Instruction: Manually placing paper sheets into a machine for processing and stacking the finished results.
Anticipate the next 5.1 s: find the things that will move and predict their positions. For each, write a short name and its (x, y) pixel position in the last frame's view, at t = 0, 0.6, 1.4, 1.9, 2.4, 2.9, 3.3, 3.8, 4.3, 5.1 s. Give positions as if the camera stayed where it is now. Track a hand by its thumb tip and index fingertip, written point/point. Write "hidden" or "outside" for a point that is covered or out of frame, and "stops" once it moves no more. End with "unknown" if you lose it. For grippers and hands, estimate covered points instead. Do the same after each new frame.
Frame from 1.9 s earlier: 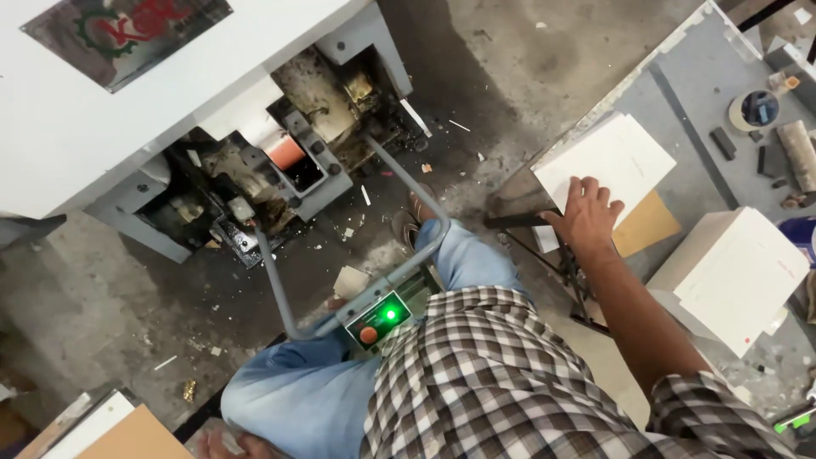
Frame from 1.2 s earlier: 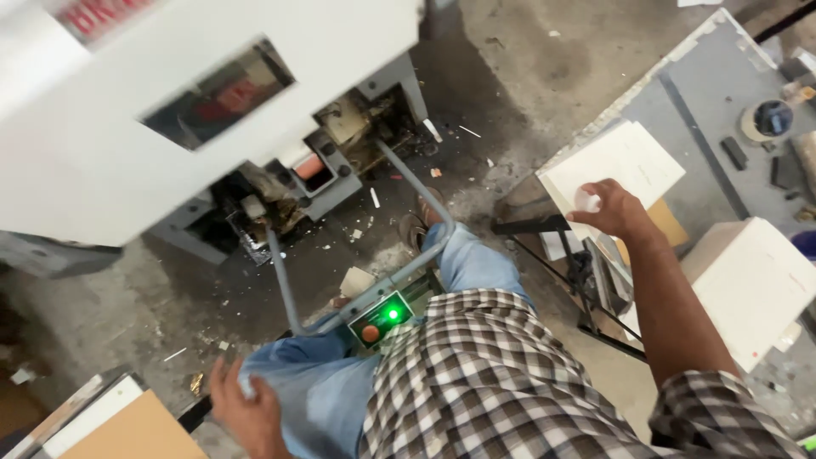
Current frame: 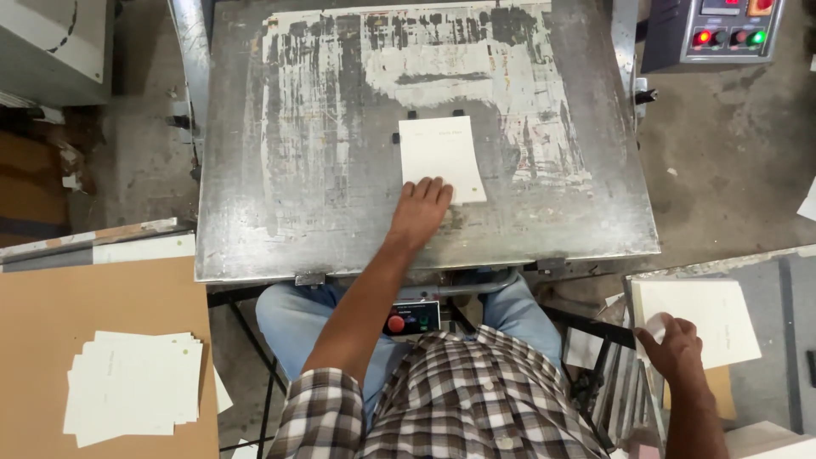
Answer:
white printed paper sheet: (441, 159) (134, 213) (143, 383) stops
white printed paper sheet: (699, 323) (712, 315) (465, 185) (450, 103) (437, 188) (432, 229) (484, 187) (475, 119) (445, 160) (443, 159)
left hand: (437, 204)/(445, 188) (149, 260)/(155, 279) (223, 401)/(206, 392) (265, 385)/(248, 367) (407, 256)/(402, 234) (410, 262)/(418, 259) (425, 269)/(428, 256) (435, 295)/(436, 287) (440, 301)/(441, 289) (440, 301)/(441, 290)
right hand: (637, 332)/(663, 315) (693, 334)/(693, 320) (495, 228)/(474, 206) (499, 121)/(483, 104) (485, 225)/(482, 210) (473, 258)/(459, 254) (515, 231)/(501, 230) (518, 179)/(491, 145) (471, 206)/(449, 179) (467, 210)/(448, 179)

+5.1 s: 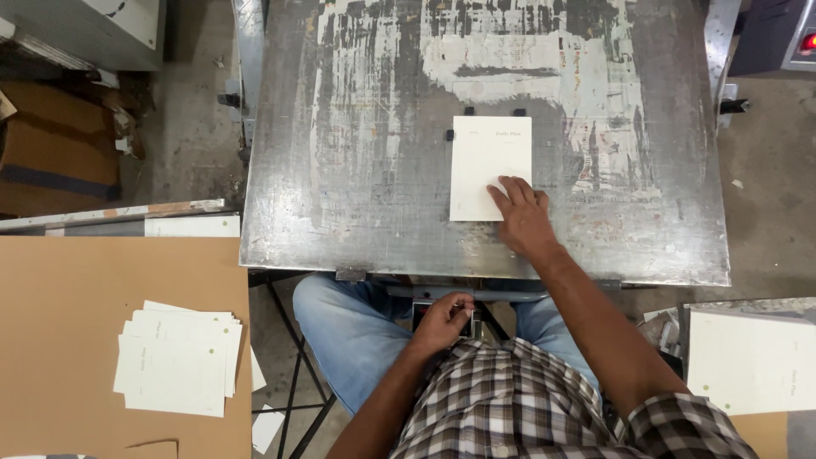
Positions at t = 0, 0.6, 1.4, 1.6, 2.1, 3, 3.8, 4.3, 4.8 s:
white printed paper sheet: (491, 168) (488, 170) (504, 55) hidden hidden hidden (495, 169) (119, 272) (168, 370)
white printed paper sheet: (755, 363) (755, 363) (755, 363) (755, 363) (755, 363) (765, 353) (667, 193) (498, 179) (489, 173)
left hand: (470, 313)/(471, 302) (468, 316)/(470, 303) (461, 313)/(465, 303) (461, 316)/(467, 305) (459, 312)/(464, 303) (511, 229)/(516, 219) (473, 206)/(487, 190) (150, 321)/(157, 311) (208, 391)/(195, 371)
right hand: (508, 224)/(493, 189) (479, 195)/(495, 162) (498, 85)/(522, 41) (535, 182)/(546, 156) (666, 350)/(717, 346) (697, 362)/(707, 347) (666, 266)/(676, 237) (514, 231)/(496, 201) (508, 223)/(488, 196)

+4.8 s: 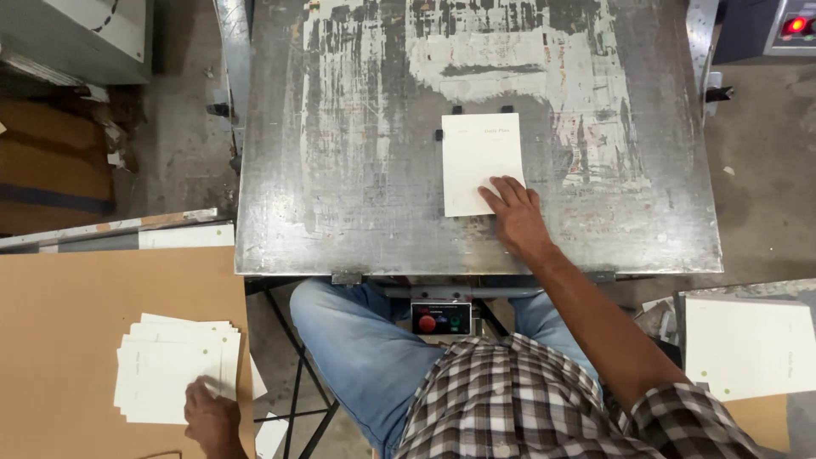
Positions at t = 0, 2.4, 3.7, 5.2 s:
white printed paper sheet: (175, 380) hidden (193, 382) hidden
white printed paper sheet: (483, 164) hidden (452, 189) (193, 366)
white printed paper sheet: (753, 348) (771, 321) (549, 179) (479, 167)
right hand: (505, 214)/(484, 188) (683, 324)/(708, 305) (545, 232)/(539, 201) (474, 220)/(474, 184)

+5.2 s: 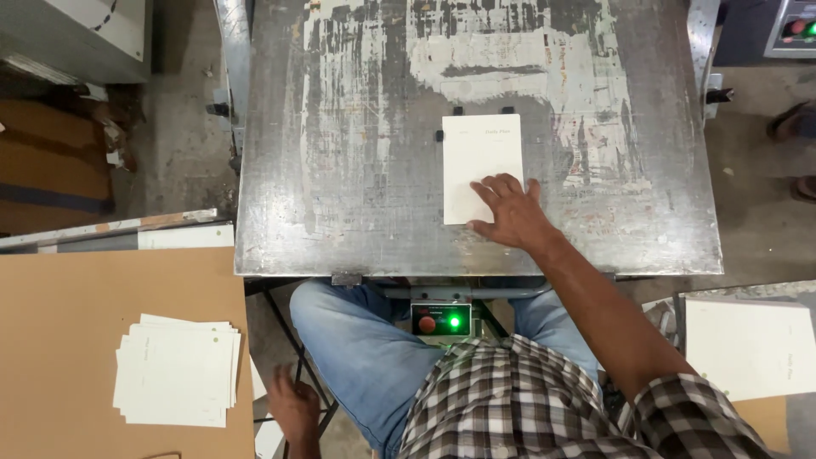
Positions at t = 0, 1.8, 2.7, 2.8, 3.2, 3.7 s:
white printed paper sheet: (483, 168) hidden (504, 152) (507, 151) (446, 163) (148, 354)
white printed paper sheet: (753, 349) (773, 328) (773, 324) (809, 301) (571, 175) (489, 158)
left hand: (300, 385)/(287, 365) (280, 325)/(274, 316) (475, 213)/(481, 186) (475, 207)/(486, 190) (387, 190)/(410, 173) (172, 371)/(171, 365)
right hand: (476, 221)/(477, 185) (685, 334)/(712, 313) (778, 339)/(779, 328) (788, 322)/(787, 311) (576, 231)/(565, 200) (507, 211)/(487, 186)

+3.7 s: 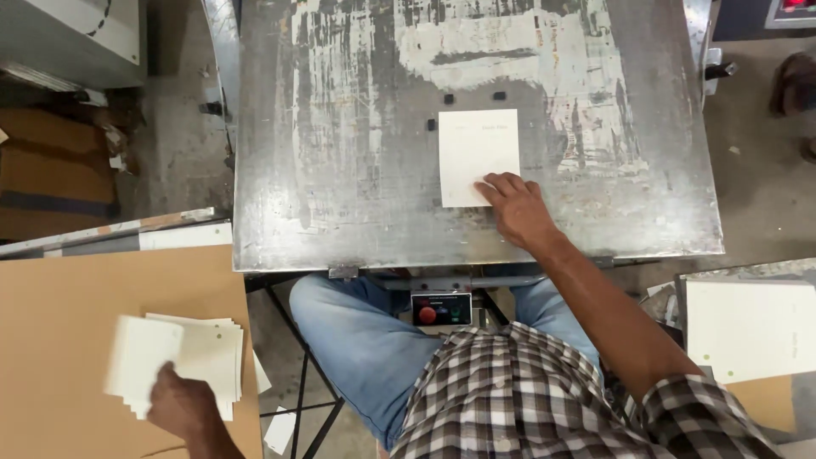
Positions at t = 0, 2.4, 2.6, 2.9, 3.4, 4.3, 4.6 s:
white printed paper sheet: (150, 362) hidden hidden (215, 361) (215, 361) (215, 361) hidden
white printed paper sheet: (479, 158) hidden hidden hidden (475, 136) (163, 219) (167, 365)
white printed paper sheet: (753, 330) (779, 311) (773, 313) (775, 317) (749, 315) (493, 166) (474, 154)
right hand: (502, 209)/(481, 184) (684, 316)/(717, 300) (682, 319)/(706, 302) (699, 319)/(713, 302) (766, 334)/(772, 319) (510, 221)/(492, 192) (501, 203)/(478, 179)

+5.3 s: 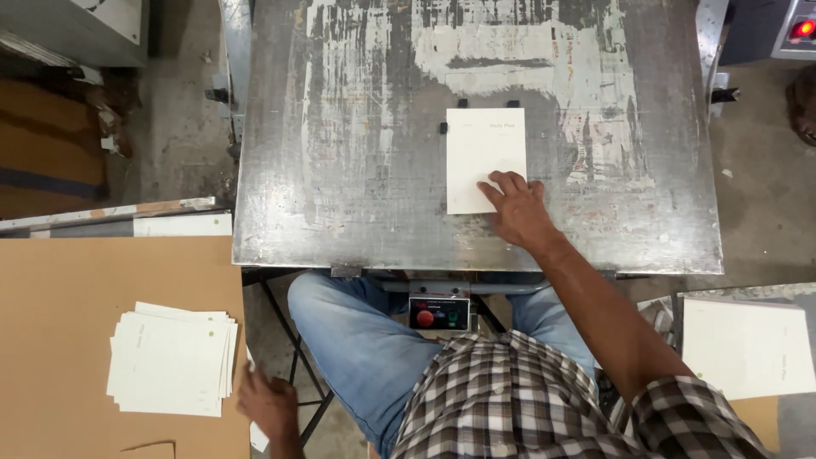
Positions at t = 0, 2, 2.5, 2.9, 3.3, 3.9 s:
white printed paper sheet: (486, 161) hidden (520, 67) (488, 146) (439, 166) (164, 352)
white printed paper sheet: (751, 351) (779, 330) (774, 332) outside (604, 164) (490, 155)
left hand: (273, 381)/(259, 362) (280, 319)/(273, 304) (479, 196)/(485, 181) (480, 208)/(487, 187) (402, 197)/(424, 178) (192, 371)/(189, 361)
right hand: (497, 214)/(483, 184) (680, 329)/(708, 313) (727, 343)/(728, 326) (799, 333)/(805, 322) (598, 225)/(591, 196) (505, 206)/(486, 183)

